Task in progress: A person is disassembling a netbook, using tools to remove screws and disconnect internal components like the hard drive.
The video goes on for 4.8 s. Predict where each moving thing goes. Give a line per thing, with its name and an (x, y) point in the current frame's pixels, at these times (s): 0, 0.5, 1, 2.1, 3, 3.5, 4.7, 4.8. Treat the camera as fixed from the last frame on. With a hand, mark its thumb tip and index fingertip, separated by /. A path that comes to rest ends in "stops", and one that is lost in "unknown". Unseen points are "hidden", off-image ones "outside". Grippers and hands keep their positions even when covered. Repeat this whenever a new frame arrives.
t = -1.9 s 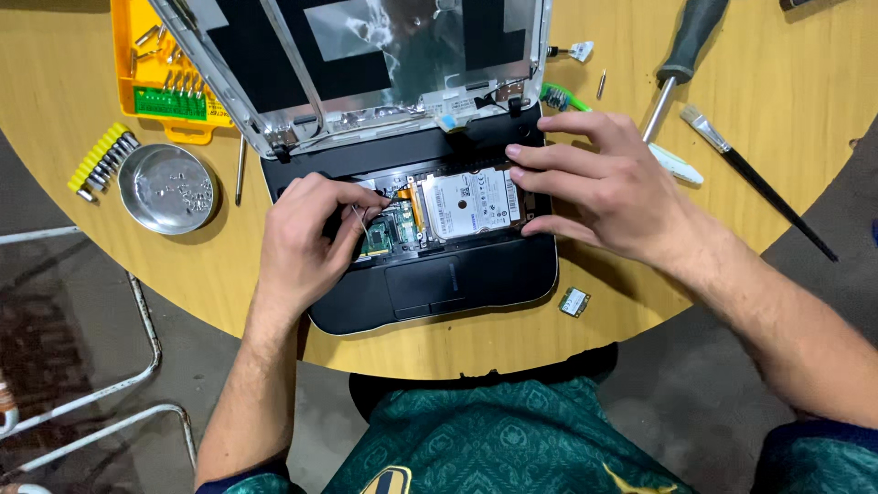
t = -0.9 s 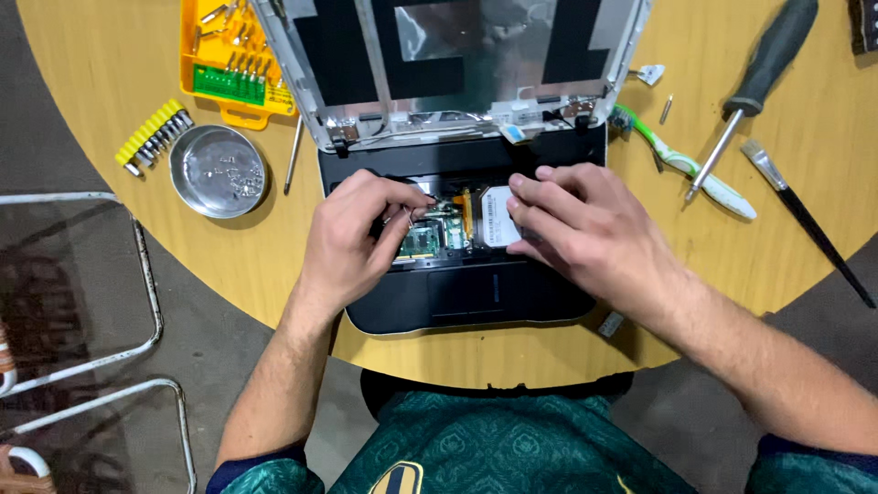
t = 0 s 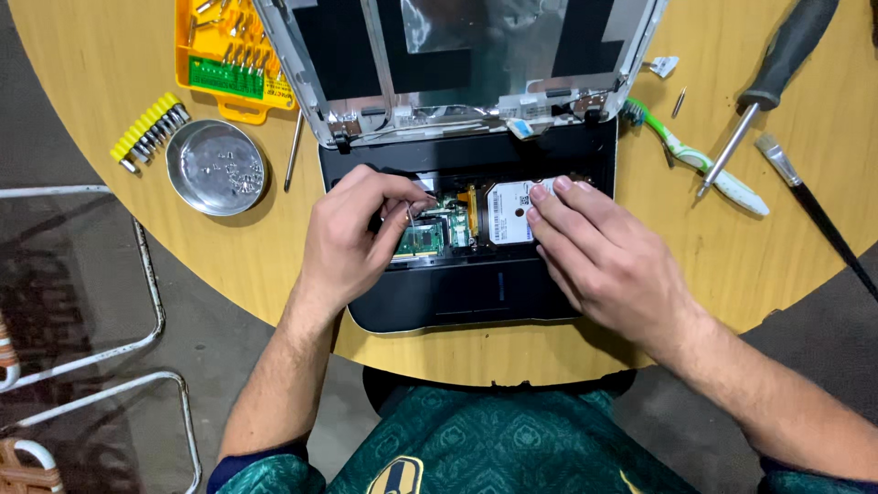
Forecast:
left hand: (408, 200)/(419, 200) (411, 220)/(409, 224) (410, 205)/(413, 202) (406, 202)/(407, 197) (390, 189)/(394, 180) stops
right hand: (539, 249)/(530, 214) (467, 215)/(455, 197) (470, 228)/(457, 201) (448, 199)/(457, 187) (458, 198)/(466, 190) (460, 198)/(466, 192) (459, 201)/(460, 195) (462, 193)/(459, 192)

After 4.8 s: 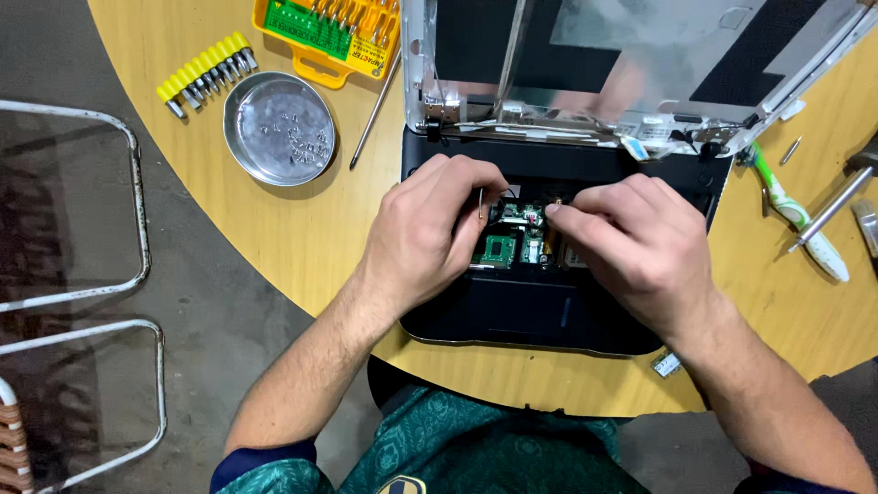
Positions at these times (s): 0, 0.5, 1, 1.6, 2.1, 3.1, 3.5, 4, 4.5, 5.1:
left hand: (483, 193)/(499, 187) (516, 217)/(505, 213) (511, 221)/(536, 204) (493, 215)/(538, 204) (484, 216)/(505, 215) (482, 216)/(487, 221) (481, 215)/(484, 223) (498, 215)/(511, 214) (499, 220)/(525, 215) (509, 215)/(544, 209)
right hand: (559, 210)/(558, 208) (573, 222)/(552, 208) (572, 224)/(556, 208) (570, 231)/(570, 214) (563, 230)/(544, 206) (573, 228)/(556, 219) (576, 228)/(546, 218) (555, 221)/(551, 203) (584, 218)/(579, 204) (563, 212)/(577, 209)

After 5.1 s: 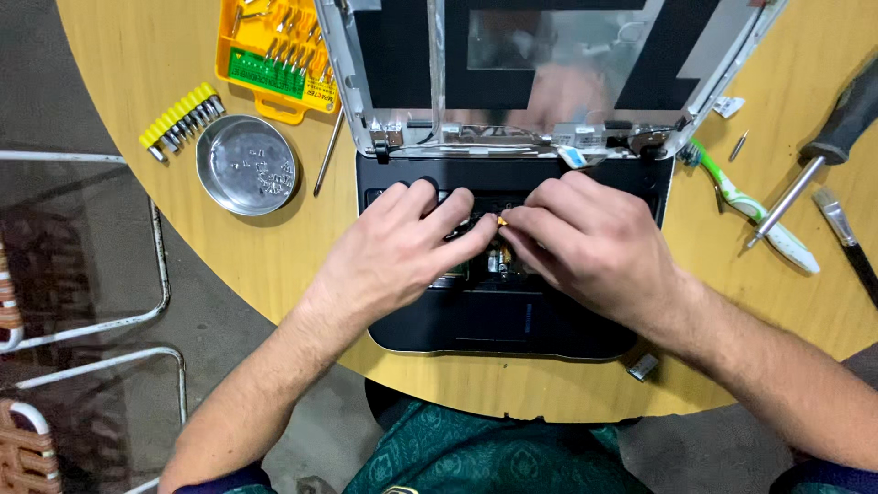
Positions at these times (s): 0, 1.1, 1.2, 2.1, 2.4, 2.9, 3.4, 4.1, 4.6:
black netbook with open lid: (508, 231) (508, 231) (508, 231) (508, 231) (508, 231) (520, 245) (530, 247) (536, 250) (508, 240)
small wireless card: (642, 366) (642, 366) (642, 366) (642, 366) (642, 366) (642, 366) (642, 366) (646, 349) (518, 257)
left hand: (456, 228)/(486, 220) (447, 225)/(479, 225) (452, 230)/(482, 223) (434, 225)/(491, 224) (454, 220)/(477, 213) (352, 65)/(358, 66) (517, 215)/(535, 212) (499, 153)/(519, 129) (481, 124)/(495, 79)
right hand: (500, 222)/(513, 218) (508, 210)/(515, 217) (504, 229)/(511, 214) (580, 245)/(585, 232) (563, 254)/(571, 243) (504, 310)/(507, 272) (690, 347)/(716, 336) (650, 364)/(683, 350) (516, 277)/(516, 250)

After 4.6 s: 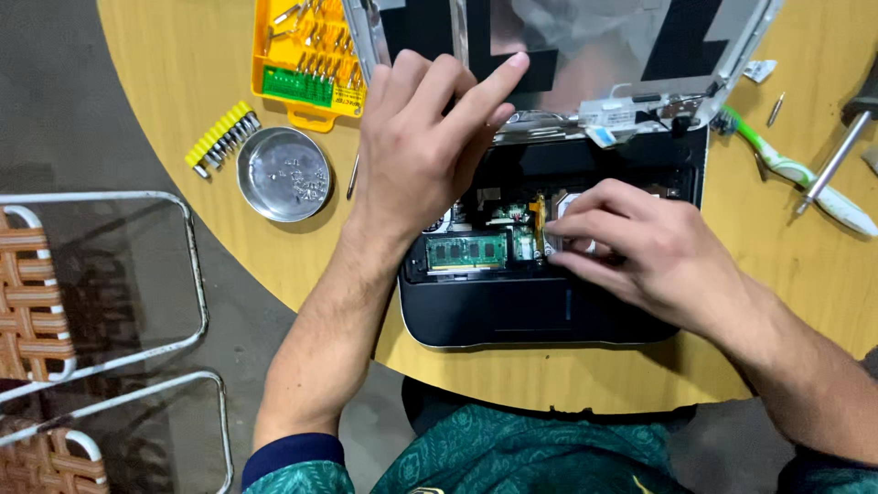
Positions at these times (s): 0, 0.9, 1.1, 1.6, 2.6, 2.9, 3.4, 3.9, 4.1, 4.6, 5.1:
black netbook with open lid: (546, 217) (538, 219) (537, 219) (539, 219) (538, 221) (540, 222) (537, 222) (538, 222) (536, 222) (530, 224) (529, 224)
small wireless card: (553, 243) (532, 241) (529, 241) (533, 240) (535, 240) (531, 242) (529, 244) (530, 243) (527, 243) (517, 245) (518, 246)
right hand: (554, 259)/(553, 231) (526, 242)/(542, 236) (534, 242)/(529, 229) (533, 244)/(545, 217) (536, 250)/(551, 223) (541, 250)/(552, 225) (533, 250)/(553, 231) (534, 250)/(553, 231) (529, 246)/(550, 234) (525, 265)/(527, 232) (532, 247)/(527, 232)

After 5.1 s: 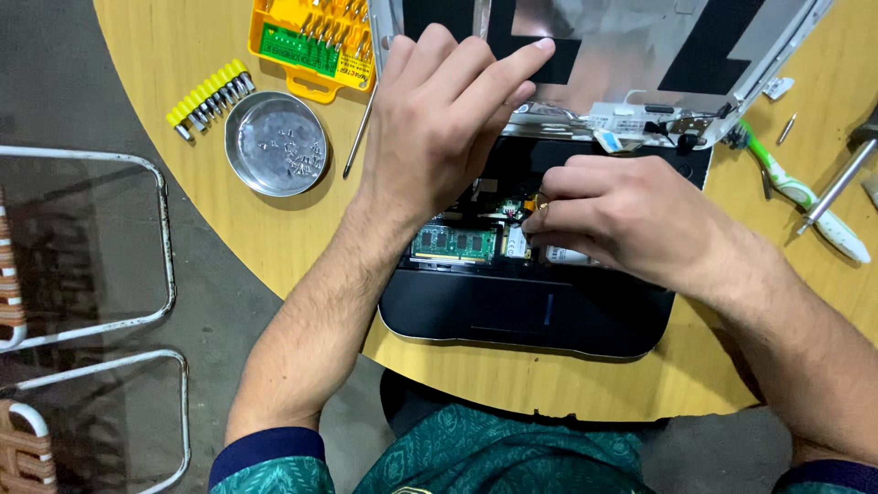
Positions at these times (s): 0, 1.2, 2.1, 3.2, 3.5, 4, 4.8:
black netbook with open lid: (535, 220) (522, 217) (529, 212) (544, 218) (556, 219) (549, 225) (554, 210)
small wireless card: (517, 243) (498, 235) (504, 239) (522, 240) (530, 245) (560, 253) hidden
left hand: (530, 83)/(545, 40) (521, 86)/(527, 41) (519, 77)/(526, 38) (391, 89)/(408, 51) (409, 144)/(406, 102) (532, 275)/(552, 265) (554, 257)/(531, 254)
right hand: (535, 244)/(531, 228) (534, 256)/(498, 234) (519, 231)/(555, 241) (535, 275)/(534, 242) (543, 287)/(540, 247) (566, 280)/(560, 258) outside

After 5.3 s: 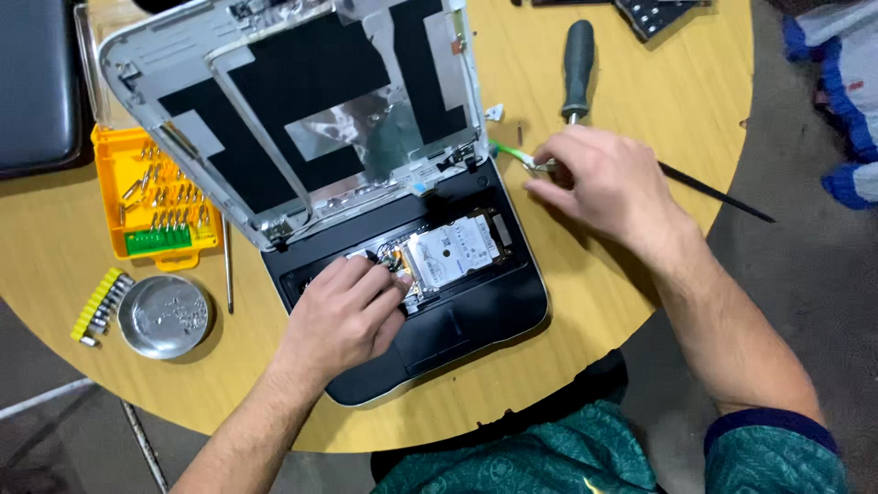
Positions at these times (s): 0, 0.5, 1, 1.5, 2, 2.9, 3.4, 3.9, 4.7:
black netbook with open lid: (398, 261) (404, 263) (410, 258) (405, 262) (423, 249) (455, 245) (478, 233) (409, 255) (409, 255)
red and orange precision screwdriver: hidden (471, 97) (455, 64) (569, 39) (207, 270) (108, 296) (84, 289) (352, 227) (537, 246)
green and white toothbrush: (538, 166) (579, 114) (553, 147) (525, 183) stops
tiny screw: hidden hidden hidden hidden hidden hidden hidden (320, 296) (455, 307)
left hand: (405, 292)/(391, 296) (415, 302)/(407, 298) (411, 317)/(421, 282) (381, 316)/(393, 287) (395, 280)/(388, 283) (437, 295)/(450, 282) (456, 268)/(468, 245) (355, 290)/(362, 282) (453, 316)/(452, 305)
right hand: (528, 187)/(545, 166) (566, 114)/(585, 119) (454, 71)/(472, 61) (526, 59)/(528, 48) (201, 306)/(193, 275) (123, 323)/(113, 303) (102, 322)/(91, 297) (348, 252)/(353, 222) (517, 271)/(518, 234)

